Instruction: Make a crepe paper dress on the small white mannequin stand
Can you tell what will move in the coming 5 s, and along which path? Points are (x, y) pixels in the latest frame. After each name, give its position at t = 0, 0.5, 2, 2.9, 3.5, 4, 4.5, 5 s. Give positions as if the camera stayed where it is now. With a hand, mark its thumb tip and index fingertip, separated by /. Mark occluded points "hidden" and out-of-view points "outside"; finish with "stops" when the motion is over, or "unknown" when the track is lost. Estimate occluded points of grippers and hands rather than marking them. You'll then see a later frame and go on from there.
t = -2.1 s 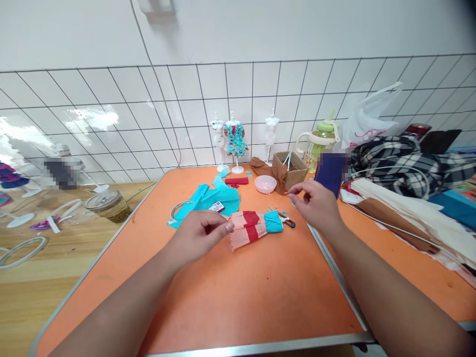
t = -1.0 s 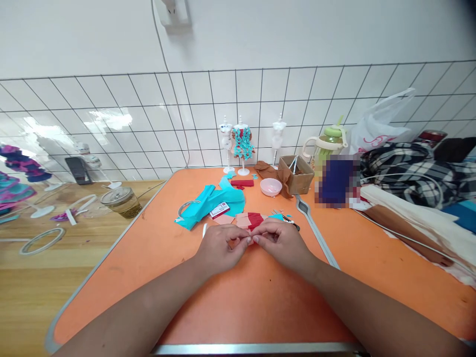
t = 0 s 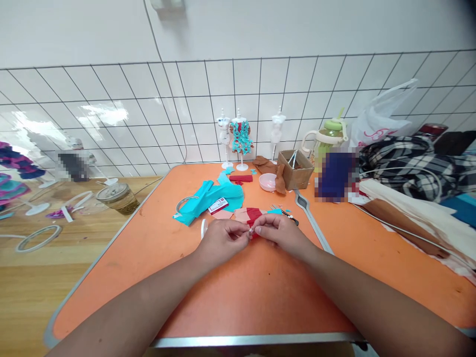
small white mannequin with turquoise, pink and red crepe dress: (254, 215) (247, 224) (244, 222) (247, 222) (250, 222) stops
left hand: (247, 234)/(252, 237) (201, 203)/(205, 196) (238, 222)/(236, 226) (243, 226)/(239, 224) (247, 229)/(241, 223) (248, 225)/(242, 228) unknown
right hand: (255, 228)/(255, 231) (259, 225)/(254, 228) (251, 233)/(243, 227) (255, 232)/(247, 226) (259, 232)/(250, 229) (260, 230)/(250, 227) stops

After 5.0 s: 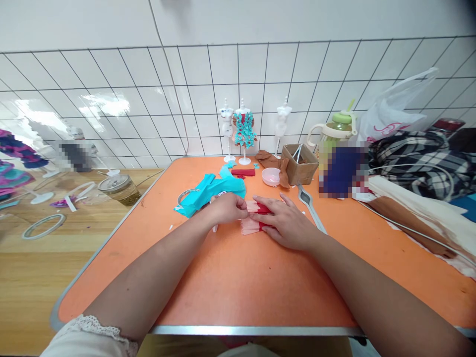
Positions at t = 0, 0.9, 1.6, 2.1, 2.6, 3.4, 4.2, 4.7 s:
small white mannequin with turquoise, pink and red crepe dress: (252, 218) (252, 222) (251, 225) (251, 227) (251, 228) (263, 223) (227, 189) (227, 185)
left hand: (247, 215)/(245, 218) (248, 216)/(239, 218) (245, 217)/(244, 219) (246, 218)/(246, 221) (247, 220)/(246, 220) (273, 228)/(269, 205) (221, 178)/(228, 170) (226, 170)/(225, 164)
right hand: (265, 224)/(251, 218) (257, 211)/(254, 213) (256, 215)/(250, 217) (255, 219)/(249, 220) (255, 220)/(250, 221) (290, 225)/(284, 217) (246, 150)/(246, 153) (241, 174)/(241, 172)

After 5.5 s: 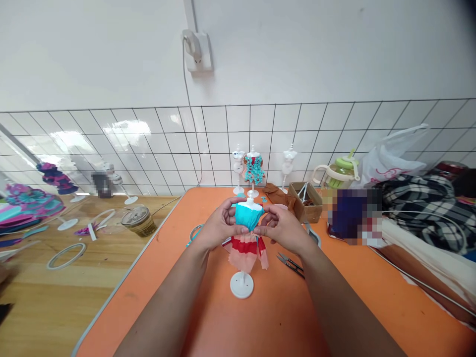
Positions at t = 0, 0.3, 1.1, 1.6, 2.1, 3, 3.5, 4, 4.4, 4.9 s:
small white mannequin with turquoise, pink and red crepe dress: (245, 240) (247, 238) (246, 247) (252, 247) (248, 248) (250, 231) (221, 234) (220, 228) (228, 215) (228, 220)
left hand: (250, 232)/(245, 202) (252, 227)/(245, 202) (247, 232)/(242, 205) (252, 239)/(252, 212) (248, 251)/(252, 237) (255, 239)/(254, 227) (218, 254)/(221, 237) (217, 249)/(216, 225) (217, 200)/(216, 191) (222, 209)/(225, 199)
right hand: (254, 231)/(256, 220) (255, 226)/(256, 227) (253, 232)/(252, 232) (255, 236)/(259, 232) (252, 242)/(256, 237) (262, 230)/(256, 237) (267, 208)/(256, 229) (257, 220)/(249, 212) (273, 219)/(270, 204) (249, 222)/(246, 227)

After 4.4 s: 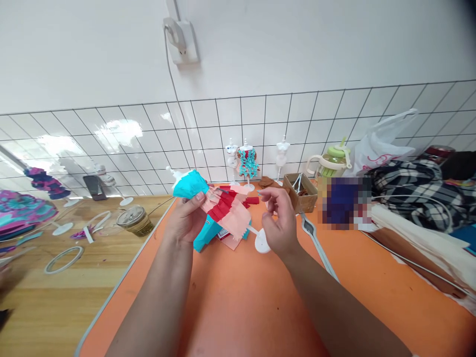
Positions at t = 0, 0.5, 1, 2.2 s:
small white mannequin with turquoise, pink and red crepe dress: (220, 207) (221, 212) (218, 217) (217, 209)
left hand: (208, 193)/(207, 185) (213, 202)/(217, 192) (210, 207)/(215, 197) (209, 207)/(214, 189)
right hand: (265, 209)/(262, 195) (242, 214)/(239, 219) (243, 216)/(247, 204) (250, 217)/(238, 210)

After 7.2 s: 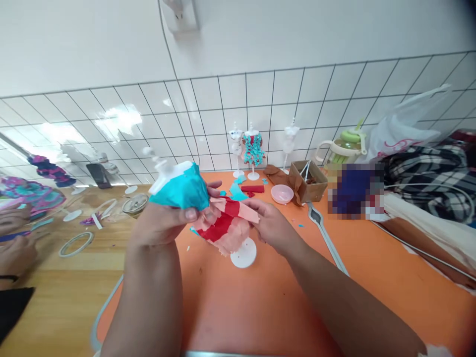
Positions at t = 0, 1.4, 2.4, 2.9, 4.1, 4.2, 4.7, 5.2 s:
small white mannequin with turquoise, pink and red crepe dress: (211, 211) (258, 227) (258, 231) (222, 191) (222, 202) (231, 211) (245, 220) (250, 219)
black thread snips: hidden (294, 237) (304, 240) stops
right hand: (242, 214)/(236, 213) (294, 241)/(291, 234) (272, 250)/(267, 246) (270, 209)/(258, 208) (269, 203)/(265, 194) (263, 209)/(256, 199) (259, 216)/(252, 220) (259, 218)/(257, 218)

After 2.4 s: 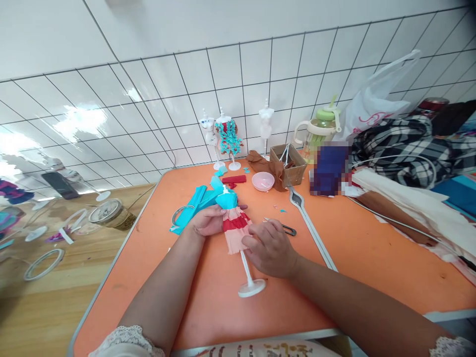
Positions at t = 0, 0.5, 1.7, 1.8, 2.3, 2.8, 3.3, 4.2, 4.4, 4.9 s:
small white mannequin with turquoise, pink and red crepe dress: (235, 225) (178, 192) (178, 205) (191, 213) (212, 219) (220, 216) (226, 216) (255, 189) (256, 187) (254, 183)
left hand: (227, 210)/(238, 205) (171, 203)/(167, 182) (183, 217)/(174, 188) (196, 228)/(192, 193) (219, 221)/(214, 205) (217, 223)/(223, 204) (221, 215)/(223, 202) (236, 203)/(239, 209) (240, 203)/(243, 208) (241, 199)/(243, 196)
right hand: (251, 242)/(245, 240) (237, 203)/(228, 204) (234, 198)/(230, 188) (226, 206)/(218, 196) (228, 213)/(221, 218) (232, 213)/(230, 213) (226, 218)/(235, 215) (259, 176)/(260, 179) (260, 175)/(259, 176) (259, 176)/(261, 179)

